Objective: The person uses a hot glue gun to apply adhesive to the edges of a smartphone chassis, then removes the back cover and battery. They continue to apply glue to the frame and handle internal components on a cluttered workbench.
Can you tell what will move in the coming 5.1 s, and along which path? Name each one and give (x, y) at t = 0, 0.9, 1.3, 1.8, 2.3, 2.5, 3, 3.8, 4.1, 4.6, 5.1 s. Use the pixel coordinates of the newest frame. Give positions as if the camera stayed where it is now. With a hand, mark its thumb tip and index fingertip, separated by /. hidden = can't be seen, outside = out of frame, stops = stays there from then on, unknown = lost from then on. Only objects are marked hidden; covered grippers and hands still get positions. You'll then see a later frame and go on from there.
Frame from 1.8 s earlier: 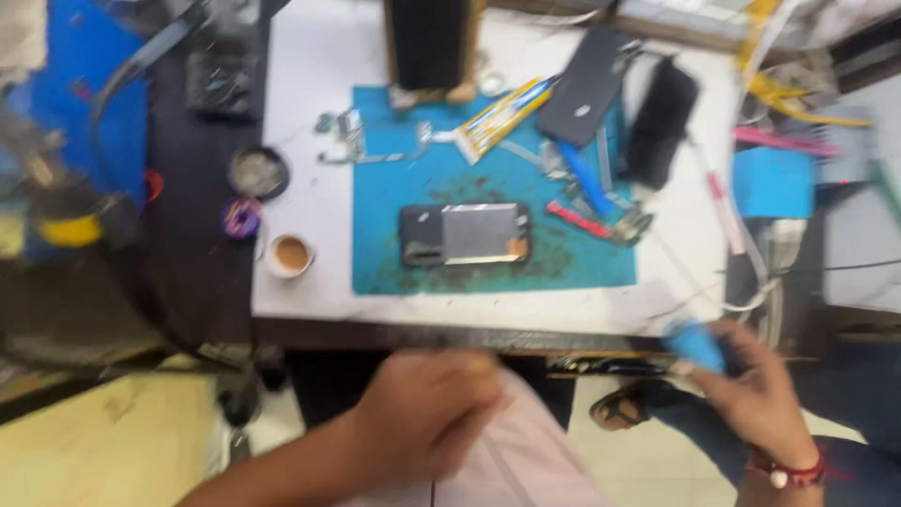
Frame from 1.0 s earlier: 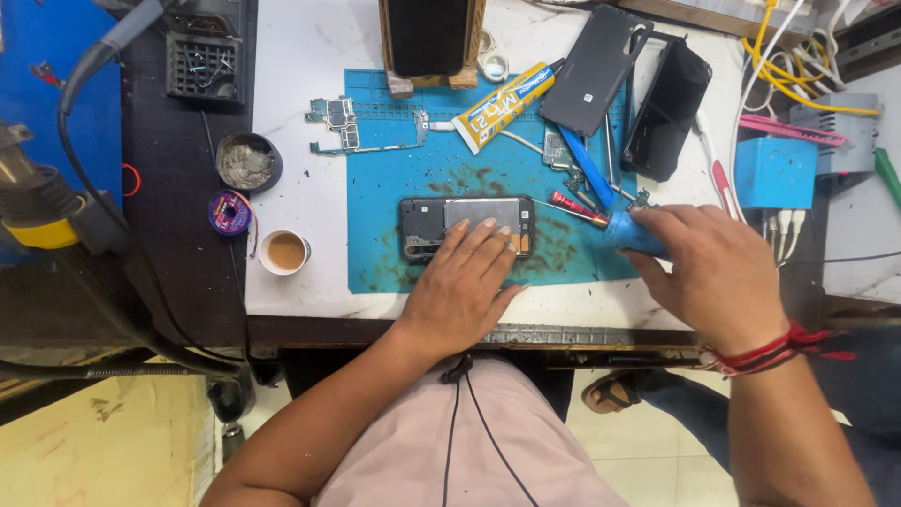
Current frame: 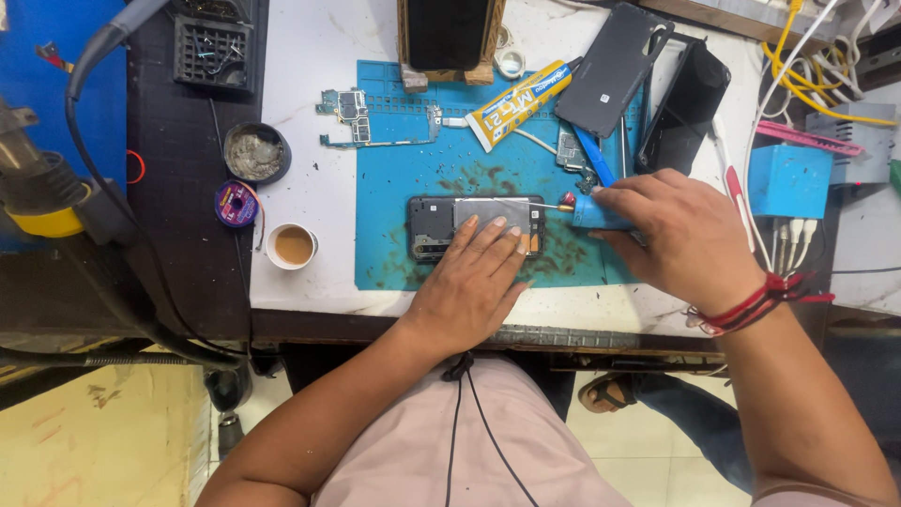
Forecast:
black smartphone without back cover: (476, 228) (531, 240) (494, 196) (510, 204) (526, 239) (535, 239) (560, 225) (560, 225) (560, 225) (550, 234) (538, 227)
blue handheld glue tool with thin metal tip: (610, 213) (651, 237) (597, 177) (598, 176) (613, 220) (620, 220) (712, 237) (763, 371) (797, 319) (692, 309) (686, 281)
left hand: (531, 287)/(527, 241) (580, 307)/(578, 264) (544, 261)/(541, 219) (558, 260)/(558, 221) (583, 302)/(582, 264) (596, 304)/(597, 263) (627, 291)/(632, 265) (645, 350)/(650, 342) (640, 338)/(615, 336) (609, 264)/(589, 205) (604, 250)/(614, 199)
right hand: (614, 235)/(605, 194) (642, 268)/(638, 225) (593, 213)/(583, 169) (592, 203)/(576, 156) (615, 244)/(597, 200) (618, 248)/(600, 200) (690, 256)/(707, 212) (756, 400)/(755, 350) (782, 331)/(793, 298) (669, 313)/(699, 284) (664, 289)/(692, 259)

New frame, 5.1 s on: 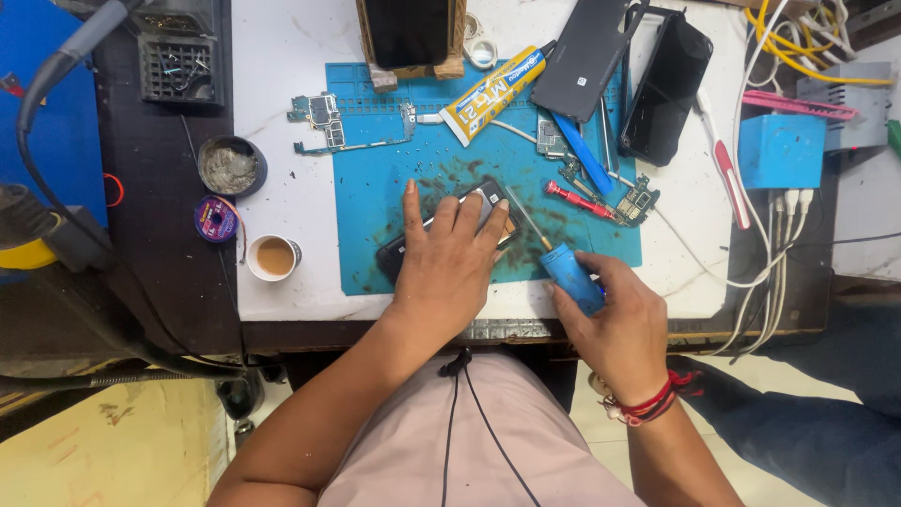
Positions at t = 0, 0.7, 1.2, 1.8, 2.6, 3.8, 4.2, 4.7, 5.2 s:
black smartphone without back cover: (446, 232) (444, 230) (443, 229) (443, 230) (443, 232) (444, 235) (454, 246) stops
blue handheld glue tool with thin metal tip: (574, 280) (564, 279) (565, 281) (571, 296) (581, 323) (568, 335) (567, 317) (562, 308) (559, 312)
left hand: (496, 255)/(500, 204) (492, 250)/(496, 199) (486, 250)/(494, 197) (490, 251)/(497, 198) (493, 253)/(495, 201) (494, 258)/(495, 204) (496, 259)/(474, 200) (504, 257)/(494, 208) (506, 269)/(492, 208)
right hand: (554, 289)/(580, 258) (546, 288)/(569, 257) (546, 291)/(568, 257) (551, 304)/(576, 273) (560, 330)/(588, 302) (546, 337)/(576, 313) (544, 321)/(573, 295) (540, 312)/(567, 287) (538, 316)/(567, 290)

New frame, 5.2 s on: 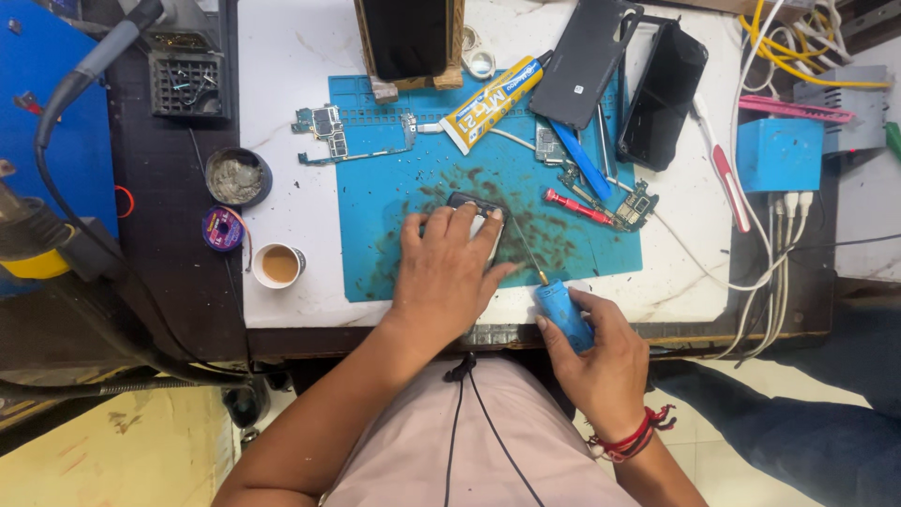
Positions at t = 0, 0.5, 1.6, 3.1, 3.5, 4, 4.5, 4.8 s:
black smartphone without back cover: (463, 253) (473, 256) (485, 254) (471, 243) stops
blue handheld glue tool with thin metal tip: (565, 317) (582, 305) (644, 385) (579, 331) (570, 316) (562, 305) (551, 291) (547, 280)
left hand: (511, 273)/(496, 213) (482, 333)/(484, 201) (489, 353)/(491, 353) (511, 312)/(500, 257) stops
right hand: (543, 321)/(572, 295) (566, 313)/(596, 287) (654, 417)/(646, 364) (557, 339)/(580, 309) (547, 322)/(568, 292) (540, 311)/(562, 279) (527, 297)/(548, 264) (524, 289)/(542, 255)

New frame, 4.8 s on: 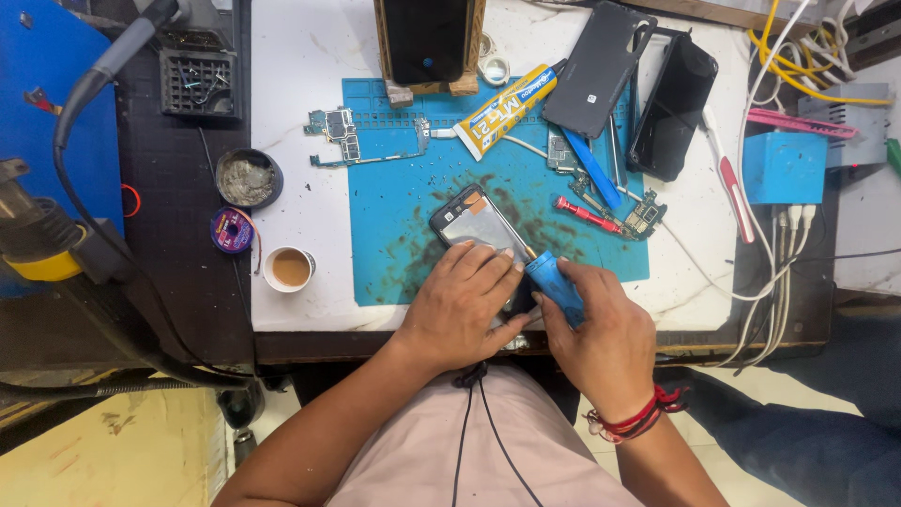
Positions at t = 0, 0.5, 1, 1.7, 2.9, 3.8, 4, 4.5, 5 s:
black smartphone without back cover: (493, 251) (490, 247) (492, 250) (481, 255) (504, 248) (574, 267) (585, 274) (575, 281) (574, 277)
blue handheld glue tool with thin metal tip: (559, 287) (555, 282) (549, 280) (693, 251) (716, 248) stops
left hand: (525, 321)/(518, 265) (523, 320)/(517, 264) (524, 330)/(515, 269) (520, 338)/(521, 269) (512, 242)/(485, 226) (562, 296)/(569, 271) (542, 287)/(584, 255) (516, 286)/(573, 254) (521, 284)/(564, 256)
right hand: (543, 298)/(561, 265) (536, 291)/(557, 258) (532, 292)/(551, 257) (671, 249)/(719, 231) (537, 289)/(557, 249) (579, 278)/(625, 253) (586, 292)/(641, 268) (587, 287)/(626, 273) (583, 289)/(612, 274)

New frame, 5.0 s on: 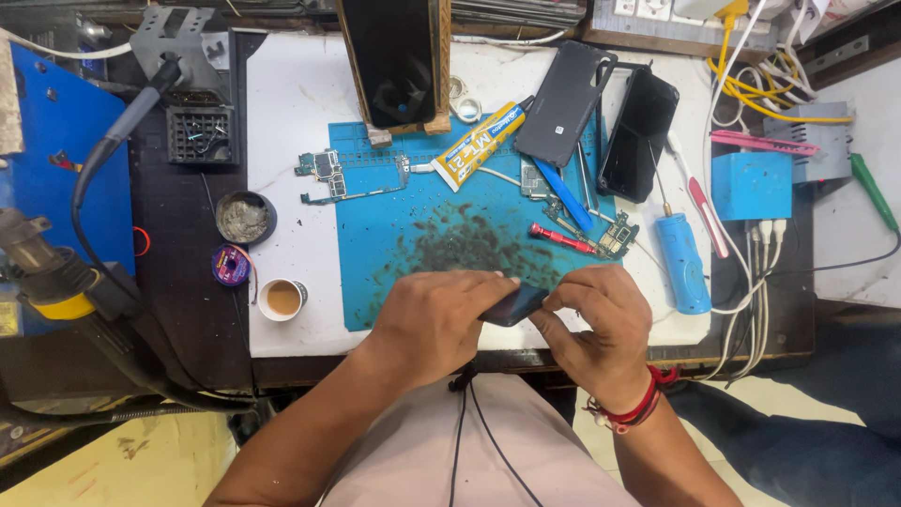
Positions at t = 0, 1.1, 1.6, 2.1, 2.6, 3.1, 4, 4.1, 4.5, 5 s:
black smartphone without back cover: (507, 303) (501, 285) (491, 291) (477, 289) (455, 293) (453, 300) (448, 274) (446, 274) (435, 277) (481, 326)
left hand: (476, 308)/(511, 282) (490, 295)/(509, 271) (480, 298)/(501, 272) (481, 297)/(494, 271) (473, 322)/(478, 285) (470, 310)/(476, 287) (454, 281)/(457, 264) (446, 271)/(451, 260) (331, 266)/(416, 239) (500, 357)/(508, 266)
right hand: (533, 311)/(553, 297) (513, 291)/(552, 276) (503, 295)/(544, 280) (493, 295)/(522, 276) (471, 306)/(501, 286) (476, 310)/(500, 292) (459, 304)/(477, 289) (456, 306)/(482, 292) (492, 302)/(501, 278) (523, 296)/(530, 251)

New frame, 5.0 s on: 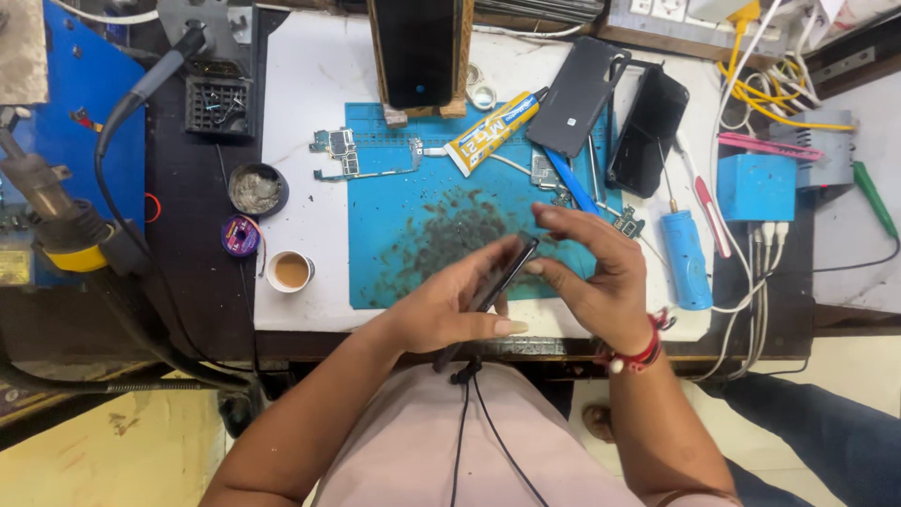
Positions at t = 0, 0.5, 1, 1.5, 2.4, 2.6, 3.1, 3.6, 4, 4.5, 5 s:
black smartphone without back cover: (489, 299) (484, 261) (488, 259) (495, 282) (506, 288) (496, 310) (486, 328) (492, 338) (492, 336) (474, 277) (453, 218)
left hand: (508, 327)/(517, 243) (512, 312)/(468, 204) (512, 303)/(459, 198) (501, 320)/(474, 214) (531, 336)/(503, 229) (514, 297)/(522, 241) (493, 289)/(528, 270) (505, 311)/(528, 286) (504, 303)/(534, 286) (474, 241)/(497, 232) (448, 197)/(435, 162)
right hand: (534, 266)/(544, 220) (519, 262)/(527, 224) (535, 247)/(534, 223) (548, 268)/(555, 253) (540, 218)/(539, 219) (536, 222)/(540, 236) (519, 222)/(524, 249) (534, 236)/(536, 263) (559, 245)/(546, 266) (541, 209)/(533, 210) (495, 294)/(503, 247)

